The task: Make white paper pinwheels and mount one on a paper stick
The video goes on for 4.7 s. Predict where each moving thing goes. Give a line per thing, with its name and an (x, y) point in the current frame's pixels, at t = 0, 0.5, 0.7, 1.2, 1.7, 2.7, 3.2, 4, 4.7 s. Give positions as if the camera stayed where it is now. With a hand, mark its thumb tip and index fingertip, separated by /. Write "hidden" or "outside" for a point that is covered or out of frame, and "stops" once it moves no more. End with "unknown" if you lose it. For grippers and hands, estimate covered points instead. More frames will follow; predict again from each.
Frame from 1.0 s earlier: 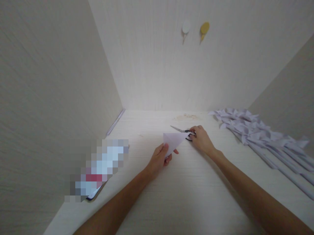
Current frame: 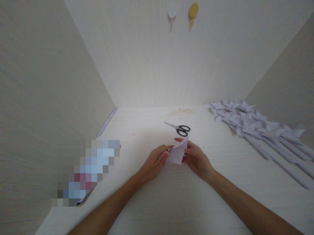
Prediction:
white paper square: (178, 153) (173, 155) (174, 156) (173, 154) (173, 154) (170, 151) (168, 149) (161, 117) (159, 118)
black-handled scissors: (178, 128) (178, 128) (178, 128) (178, 128) (178, 128) (178, 128) (178, 128) (202, 149) (191, 156)
left hand: (169, 150)/(175, 150) (168, 148)/(170, 149) (170, 152)/(171, 153) (172, 155)/(172, 156) (172, 155)/(170, 155) (170, 152)/(169, 152) (166, 147)/(167, 148) (159, 117)/(159, 119) (155, 117)/(156, 117)
right hand: (183, 149)/(177, 139) (179, 148)/(176, 146) (180, 145)/(177, 146) (180, 146)/(176, 146) (179, 147)/(176, 148) (184, 133)/(183, 134) (183, 130)/(183, 130) (204, 159)/(193, 164) (188, 167)/(186, 171)

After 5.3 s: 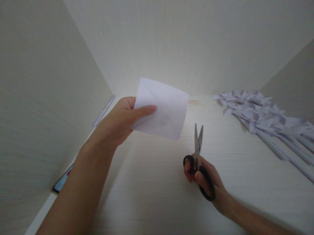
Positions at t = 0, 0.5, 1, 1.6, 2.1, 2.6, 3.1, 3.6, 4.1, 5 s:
white paper square: (161, 109) (164, 110) (161, 111) (161, 111) (163, 112) (165, 113) stops
black-handled scissors: (198, 158) (190, 164) (199, 157) (207, 153) (188, 166) stops
left hand: (158, 108)/(160, 108) (159, 109)/(161, 108) (158, 110)/(162, 109) (158, 110)/(163, 106) (160, 111)/(164, 110) (161, 112)/(164, 113) (159, 112)/(165, 109) (162, 113)/(165, 112) stops
right hand: (196, 173)/(189, 173) (185, 174)/(185, 178) (198, 171)/(192, 173) (206, 163)/(196, 170) (184, 177)/(187, 181) (182, 177)/(185, 179) (181, 177)/(184, 179) (180, 177)/(184, 179) (181, 178)/(185, 180) (181, 179)/(186, 181)

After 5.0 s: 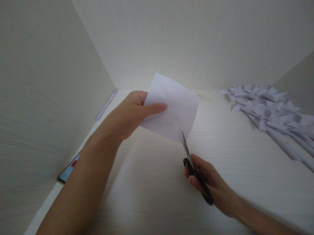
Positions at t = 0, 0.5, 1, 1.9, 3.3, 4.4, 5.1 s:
white paper square: (171, 108) (170, 108) (169, 109) (169, 109) (173, 110) (177, 114) (180, 116)
left hand: (167, 107)/(171, 104) (166, 108)/(169, 107) (167, 108)/(168, 110) (166, 108)/(168, 108) (169, 116)/(169, 112) (171, 122)/(167, 118) (170, 126)/(169, 122)
right hand: (185, 175)/(189, 177) (183, 175)/(191, 179) (184, 176)/(192, 180) (182, 176)/(194, 180) stops

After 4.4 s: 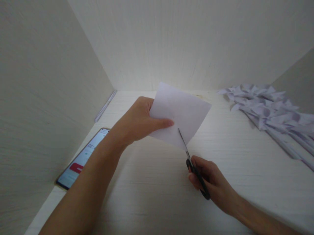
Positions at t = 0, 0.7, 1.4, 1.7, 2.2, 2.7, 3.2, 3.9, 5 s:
white paper square: (178, 115) (180, 117) (181, 118) (181, 119) (180, 119) (180, 117) (173, 102) (185, 106) (182, 96)
black-handled scissors: (190, 161) (190, 160) (190, 159) (190, 159) (190, 159) (191, 158) (194, 161) (199, 152) (196, 155)
left hand: (172, 123)/(168, 118) (171, 127)/(170, 123) (174, 127)/(172, 124) (173, 128)/(171, 125) (174, 128)/(172, 124) (173, 114)/(171, 120) (165, 95)/(163, 110) (176, 102)/(173, 119) (184, 108)/(180, 105)
right hand: (183, 173)/(196, 180) (184, 173)/(197, 180) (184, 171)/(196, 178) (183, 172)/(196, 179) (184, 172)/(197, 180) (185, 171)/(196, 178) (195, 178)/(192, 179) (195, 161)/(197, 170) (191, 164)/(194, 173)

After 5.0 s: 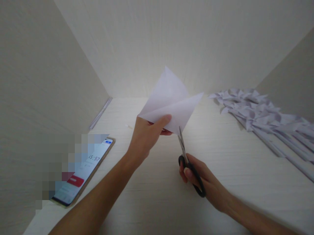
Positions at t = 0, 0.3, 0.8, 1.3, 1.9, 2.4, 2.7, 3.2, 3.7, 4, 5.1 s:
white paper square: (170, 103) (170, 104) (172, 105) (173, 104) (173, 105) (173, 105) (173, 105) (173, 106) (172, 106) (173, 106) (176, 109)
left hand: (172, 115)/(170, 111) (173, 115)/(171, 112) (175, 116)/(173, 114) (175, 117)/(173, 117) (175, 117)/(173, 118) (174, 117)/(173, 118) (174, 117)/(173, 118) (174, 117)/(172, 118) (174, 117)/(172, 118) (174, 117)/(172, 118) (177, 120)/(175, 124)

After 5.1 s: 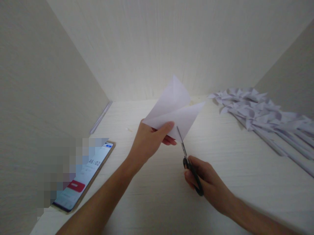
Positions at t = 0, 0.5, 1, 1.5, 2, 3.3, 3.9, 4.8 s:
white paper square: (174, 111) (176, 114) (178, 117) (179, 117) (179, 117) (179, 118) (178, 120) (170, 107)
black-handled scissors: (187, 158) (187, 158) (187, 157) (187, 157) (187, 156) (188, 156) (193, 157) (188, 159)
left hand: (176, 122)/(174, 127) (177, 125)/(176, 131) (178, 127)/(177, 135) (179, 129)/(178, 136) (179, 130)/(179, 137) (167, 117)/(167, 121) (181, 134)/(179, 140) (176, 123)/(174, 127)
right hand: (181, 169)/(192, 178) (180, 168)/(191, 177) (181, 166)/(191, 176) (181, 166)/(191, 176) (182, 166)/(191, 175) (183, 164)/(192, 175) (195, 165)/(192, 176) (182, 168)/(187, 176)

